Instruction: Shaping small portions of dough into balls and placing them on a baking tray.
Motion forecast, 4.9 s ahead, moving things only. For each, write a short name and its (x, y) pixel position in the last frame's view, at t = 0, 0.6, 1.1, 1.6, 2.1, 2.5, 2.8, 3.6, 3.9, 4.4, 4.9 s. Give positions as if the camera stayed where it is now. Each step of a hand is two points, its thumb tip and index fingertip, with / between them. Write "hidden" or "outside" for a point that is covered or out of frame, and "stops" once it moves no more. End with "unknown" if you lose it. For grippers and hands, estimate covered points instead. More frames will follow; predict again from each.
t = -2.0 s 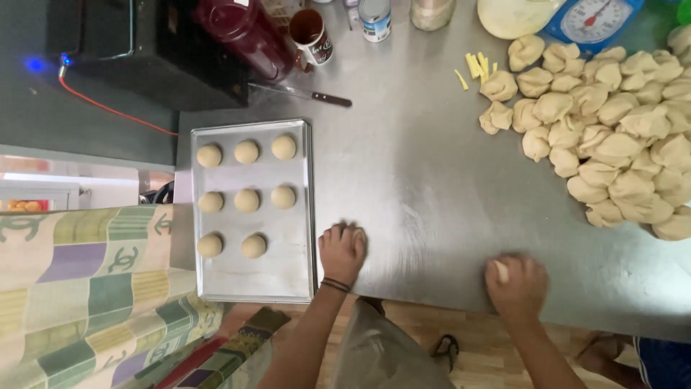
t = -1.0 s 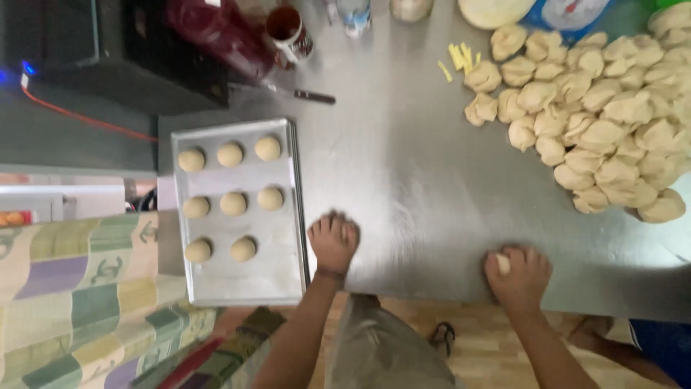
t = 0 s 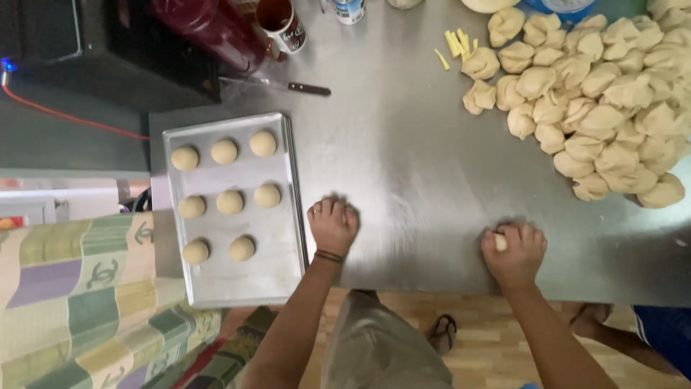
smooth dough ball: (337, 216) (348, 184) (356, 132) (348, 161) (349, 153) (375, 136) (370, 139) (374, 150) (346, 238) (195, 285) (198, 286)
smooth dough ball: (503, 242) (469, 196) (479, 161) (492, 213) (476, 213) (468, 170) (485, 195) (461, 191) (389, 222) (266, 252) (269, 249)
left hand: (350, 210)/(346, 206) (362, 179)/(360, 170) (369, 129)/(364, 125) (359, 150)/(355, 149) (364, 150)/(362, 141) (392, 133)/(385, 127) (382, 136)/(379, 132) (386, 165)/(377, 139) (352, 243)/(340, 222) (205, 288)/(180, 279) (220, 278)/(200, 261)
right hand: (490, 233)/(502, 233) (461, 191)/(466, 192) (469, 151)/(474, 154) (482, 199)/(486, 200) (466, 203)/(471, 206) (458, 158)/(462, 163) (473, 187)/(478, 184) (459, 205)/(478, 170) (379, 236)/(381, 207) (262, 272)/(253, 243) (395, 300)/(416, 272)

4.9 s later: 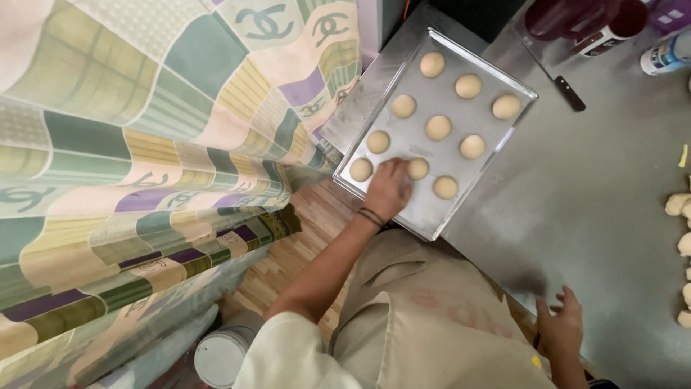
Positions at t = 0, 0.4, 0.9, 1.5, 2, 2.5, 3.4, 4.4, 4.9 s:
folded dough portion: (678, 205) (678, 205) (678, 205) (678, 205) (678, 205) (678, 205) (568, 289) (543, 171) (492, 242)
folded dough portion: outside outside outside outside outside outside outside (598, 238) (580, 304)
left hand: (410, 184)/(406, 160) (422, 174)/(421, 151) (412, 164)/(406, 135) (390, 142)/(381, 117) (377, 164)/(378, 154) (597, 235)/(601, 221) (570, 278)/(571, 280) (559, 171)/(549, 165) (505, 242)/(502, 232)
right hand: (537, 296)/(562, 288) (529, 328)/(548, 310) (540, 330)/(554, 323) (553, 329)/(565, 321) (557, 348)/(568, 343) (613, 345)/(627, 341) outside (604, 222)/(601, 226) (587, 297)/(590, 298)

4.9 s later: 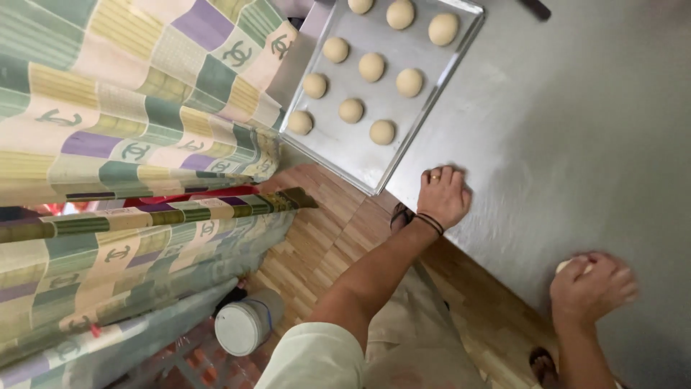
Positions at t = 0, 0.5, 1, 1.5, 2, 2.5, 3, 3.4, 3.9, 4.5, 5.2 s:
folded dough portion: (448, 189) (535, 70) (466, 153) (557, 56) (466, 149) (559, 53) (470, 139) (560, 53) (455, 142) (539, 70) (531, 58)
folded dough portion: (578, 270) (651, 135) (594, 253) (663, 126) (596, 256) (658, 127) (611, 241) (657, 124) (602, 243) (649, 114) (639, 148)
left hand: (466, 188)/(463, 177) (554, 67)/(549, 66) (474, 154)/(464, 152) (574, 54)/(563, 54) (479, 154)/(471, 148) (577, 54)/(566, 52) (481, 141)/(476, 134) (574, 59)/(565, 53) (465, 148)/(458, 144) (551, 78)/(543, 72) (544, 64)/(539, 57)
right hand: (589, 261)/(595, 262) (655, 113)/(658, 127) (595, 254)/(601, 253) (655, 109)/(667, 106) (592, 252)/(599, 256) (648, 107)/(654, 113) (597, 230)/(608, 234) (642, 103)/(648, 112) (586, 235)/(598, 239) (635, 98)/(639, 106) (626, 137)/(637, 138)

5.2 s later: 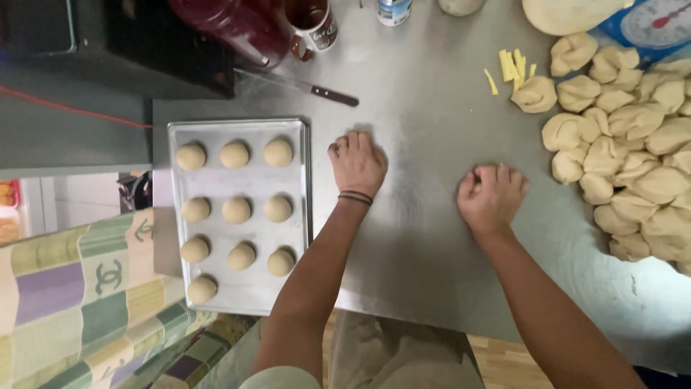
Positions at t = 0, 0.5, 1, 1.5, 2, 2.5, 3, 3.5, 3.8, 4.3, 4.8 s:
folded dough portion: (360, 157) (345, 278) (368, 150) (345, 284) (369, 146) (343, 276) (370, 149) (348, 269) (351, 217) (383, 137) (369, 187)
folded dough portion: (484, 189) (499, 291) (490, 179) (504, 302) (486, 179) (499, 308) (503, 189) (505, 298) (526, 248) (499, 159) (552, 283)
left hand: (375, 150)/(367, 147) (362, 259)/(354, 259) (383, 146)/(375, 141) (362, 262)/(357, 251) (386, 143)/(379, 135) (360, 258)/(351, 257) (385, 143)/(380, 137) (363, 256)/(358, 249) (360, 207)/(355, 204) (397, 132)/(391, 134) (392, 192)/(386, 189)
right hand: (471, 178)/(479, 178) (484, 274)/(498, 271) (477, 167)/(485, 169) (490, 280)/(497, 280) (476, 167)/(482, 170) (481, 287)/(491, 284) (491, 173)/(496, 179) (491, 281)/(503, 280) (513, 238)/(516, 240) (493, 150)/(496, 155) (539, 271)/(543, 275)

